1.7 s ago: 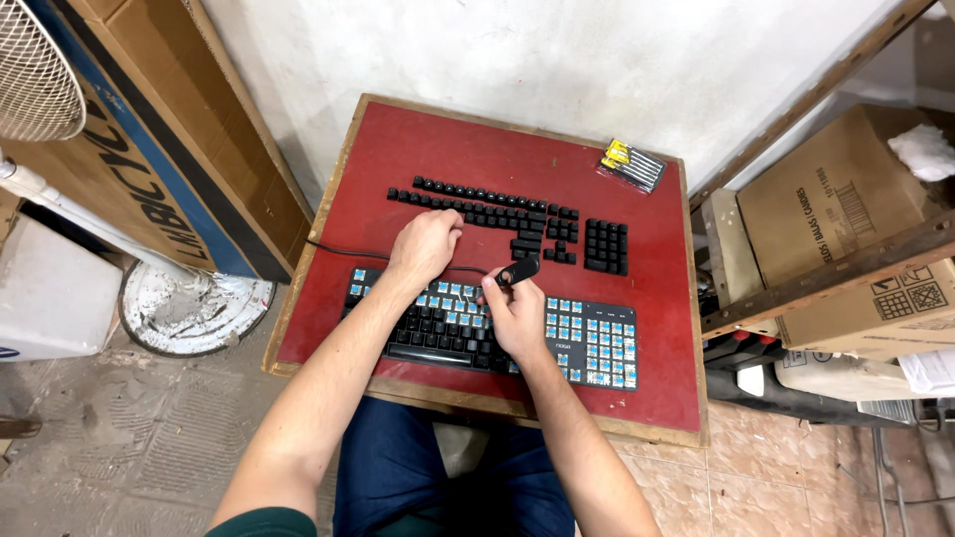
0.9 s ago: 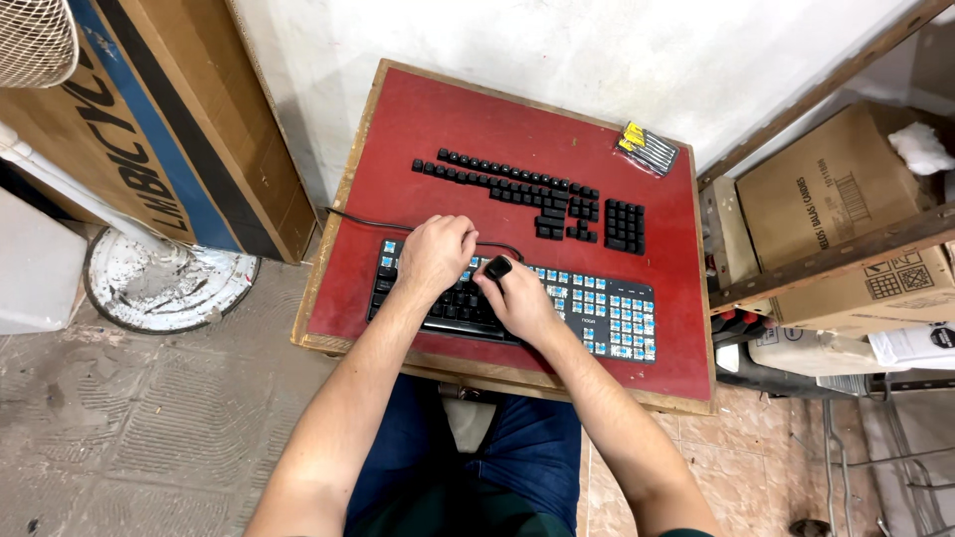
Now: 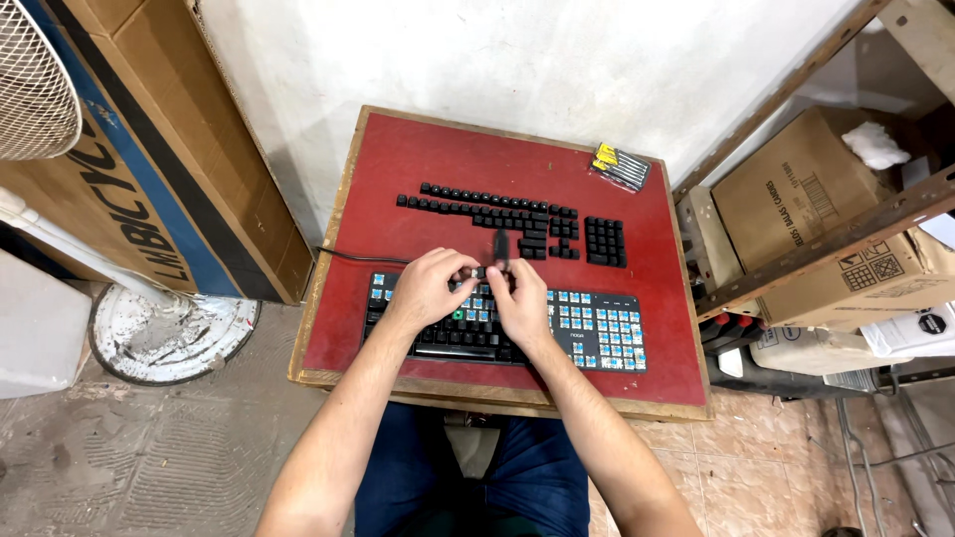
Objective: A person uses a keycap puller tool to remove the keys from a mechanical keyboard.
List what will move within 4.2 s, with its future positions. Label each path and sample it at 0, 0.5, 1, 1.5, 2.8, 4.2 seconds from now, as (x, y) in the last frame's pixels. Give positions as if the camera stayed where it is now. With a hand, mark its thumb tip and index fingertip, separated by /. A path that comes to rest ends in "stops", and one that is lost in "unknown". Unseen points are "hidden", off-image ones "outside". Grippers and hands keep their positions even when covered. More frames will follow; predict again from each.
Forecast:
black keycap puller: (501, 249) (515, 256) (510, 256) (512, 256) (518, 257) (529, 258)
black keycap: (475, 273) (454, 281) (447, 308) hidden (492, 268) (468, 221)
blue keyboard switch: hidden (463, 276) hidden hidden (472, 316) (472, 316)
left hand: (473, 282)/(475, 270) (465, 285)/(470, 273) (458, 314)/(462, 307) (456, 314)/(453, 317) (487, 275)/(493, 259) (460, 229)/(460, 225)

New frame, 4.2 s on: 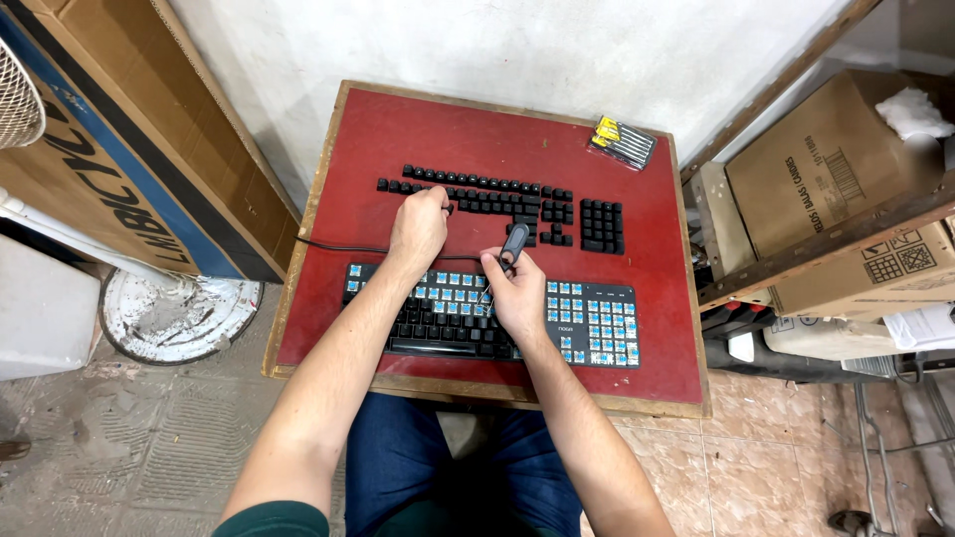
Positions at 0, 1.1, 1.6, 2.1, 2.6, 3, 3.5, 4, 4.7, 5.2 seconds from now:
black keycap puller: (513, 246) (451, 296) (492, 246) (498, 233) (451, 239) (464, 231) (463, 235) (461, 234) (460, 237) (481, 219)
black keycap: hidden hidden (442, 270) (440, 255) (432, 261) (426, 266) hidden hidden (440, 267) (435, 220)
blue keyboard switch: hidden hidden hidden hidden hidden (428, 263) (431, 286) (434, 308) stops
left hand: (444, 212)/(444, 208) (430, 249)/(416, 253) (432, 257)/(424, 249) (436, 264)/(437, 247) (437, 258)/(439, 245) (429, 268)/(436, 259) (427, 305)/(424, 307) (427, 306)/(416, 307) (446, 283)/(445, 253) (442, 226)/(438, 216)
right hand: (487, 259)/(485, 256) (427, 303)/(427, 297) (469, 245)/(460, 253) (470, 231)/(461, 238) (440, 250)/(447, 251) (453, 248)/(460, 250) (452, 251)/(460, 253) (449, 251)/(457, 250) (448, 255)/(458, 254) (473, 231)/(468, 246)

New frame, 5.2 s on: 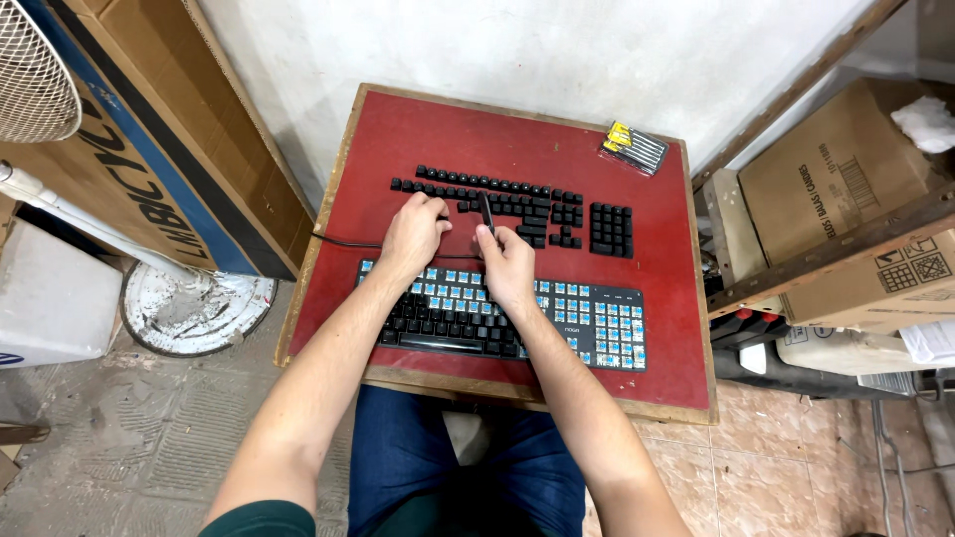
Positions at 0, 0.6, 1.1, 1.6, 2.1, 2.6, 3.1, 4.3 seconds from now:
black keycap puller: (488, 216) (534, 226) (531, 313) (552, 293) (558, 262) (575, 244) (583, 252) (522, 313)
black keycap: hidden hidden hidden (515, 314) (510, 279) (496, 238) (491, 223) (515, 217)
left hand: (451, 224)/(446, 214) (456, 215)/(448, 207) (497, 320)/(505, 297) (506, 335)/(512, 290) (504, 284)/(515, 272) (498, 250)/(503, 240) (491, 239)/(491, 224) (503, 264)/(501, 262)
right hand: (480, 228)/(475, 243) (512, 235)/(496, 239) (511, 320)/(511, 316) (528, 298)/(525, 301) (527, 265)/(518, 263) (549, 249)/(539, 250) (558, 256)/(549, 257) (504, 316)/(505, 314)

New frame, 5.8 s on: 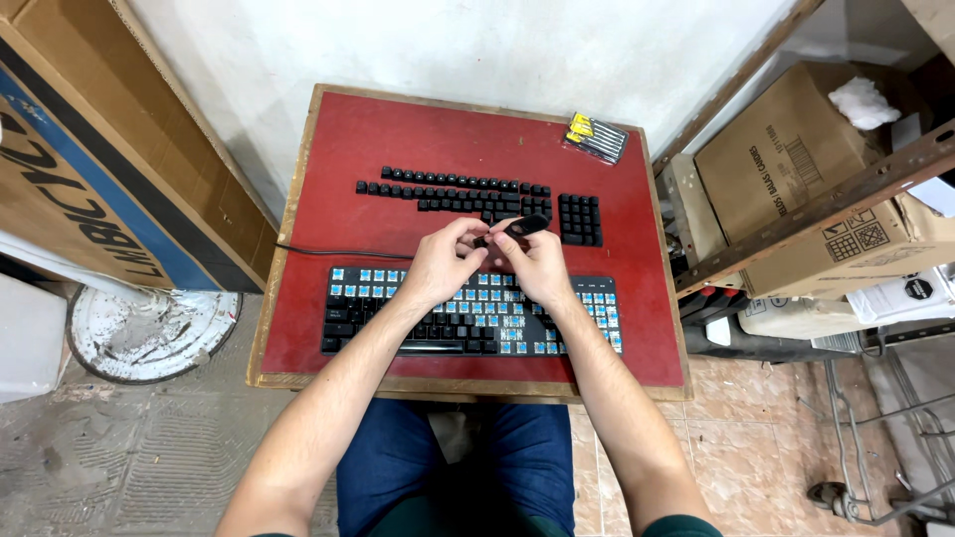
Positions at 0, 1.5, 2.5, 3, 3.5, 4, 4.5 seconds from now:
black keycap puller: (524, 227) (504, 303) (527, 262) (524, 233) (484, 228) (495, 248) (489, 264)
black keycap: (480, 239) (475, 216) stops
black keycap: hidden hidden (478, 280) (465, 242) (474, 243) (481, 258) (476, 273)
left hand: (482, 253)/(486, 228) (477, 239)/(472, 230) (464, 264)/(465, 252) (471, 243)/(472, 234) (472, 240)/(476, 232) (481, 253)/(482, 241) (479, 266)/(481, 253)
right hand: (494, 233)/(487, 228) (484, 311)/(477, 307) (496, 272)/(493, 265) (496, 241)/(494, 233) (476, 251)/(480, 240) (482, 259)/(485, 247) (477, 273)/(483, 260)

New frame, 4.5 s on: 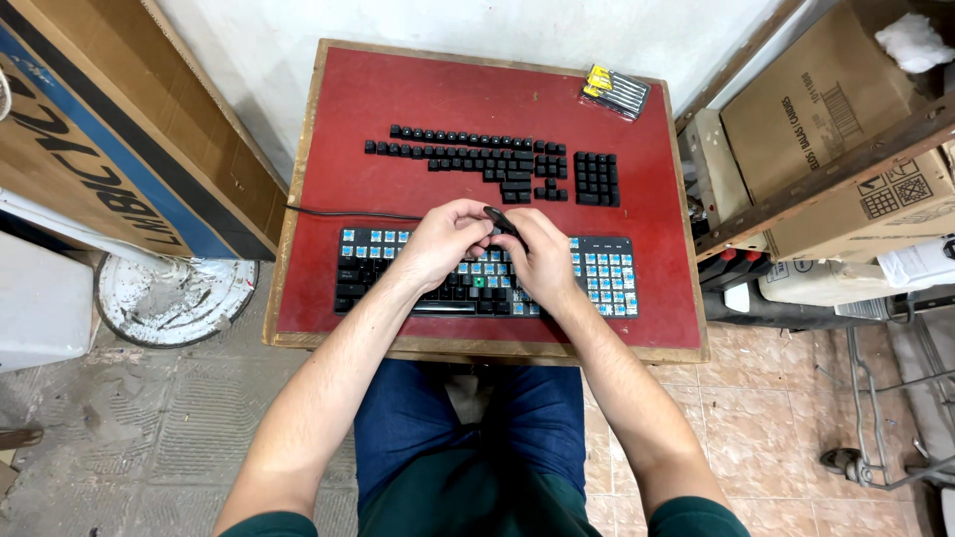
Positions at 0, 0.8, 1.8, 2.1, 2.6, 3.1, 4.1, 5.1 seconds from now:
left hand: (492, 227)/(495, 215) (493, 226)/(494, 221) (479, 271)/(485, 271) (482, 276)/(480, 278) (485, 281)/(472, 271) (479, 277)/(472, 277) (483, 277)/(471, 265) (473, 276)/(470, 270)
right hand: (490, 233)/(496, 220) (492, 235)/(498, 222) (507, 252)/(512, 241) (506, 253)/(511, 243) (502, 244)/(509, 230) stops

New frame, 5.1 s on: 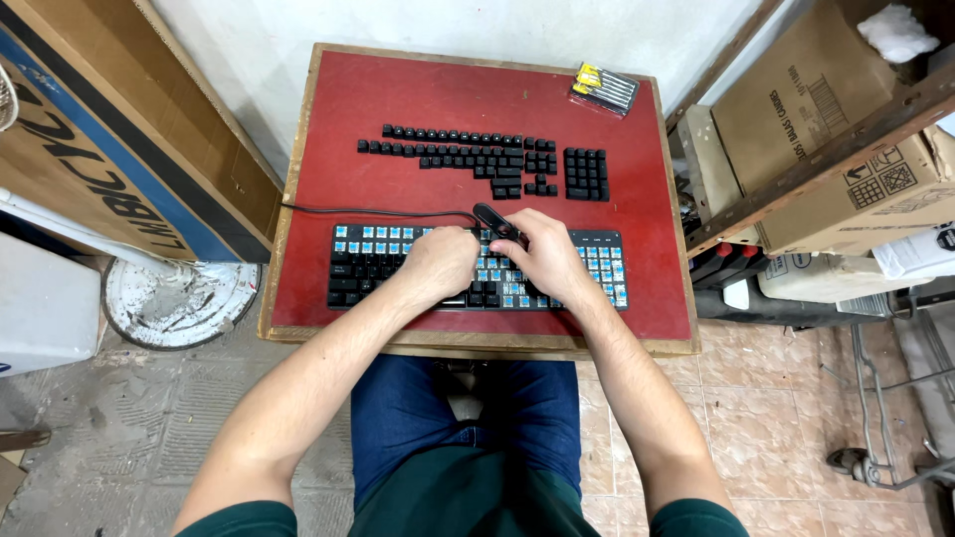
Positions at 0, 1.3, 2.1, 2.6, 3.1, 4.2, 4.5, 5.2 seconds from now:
black keycap puller: (497, 224) (516, 207) (489, 248) (465, 255) (512, 201) (524, 206) (524, 208) (452, 260)
black keycap: hidden hidden hidden hidden (447, 227) (450, 188) (454, 174) (447, 171)
left hand: (464, 271)/(461, 265) (457, 197)/(455, 179) (458, 211)/(451, 207) (443, 234)/(439, 229) (451, 248)/(455, 212) (452, 202)/(452, 187) (453, 179)/(455, 176) (430, 221)/(422, 217)
right hand: (492, 243)/(499, 228) (504, 222)/(508, 222) (465, 258)/(465, 251) (451, 265)/(458, 262) (485, 208)/(486, 203) (507, 218)/(503, 223) (506, 218)/(503, 225) (438, 267)/(441, 264)

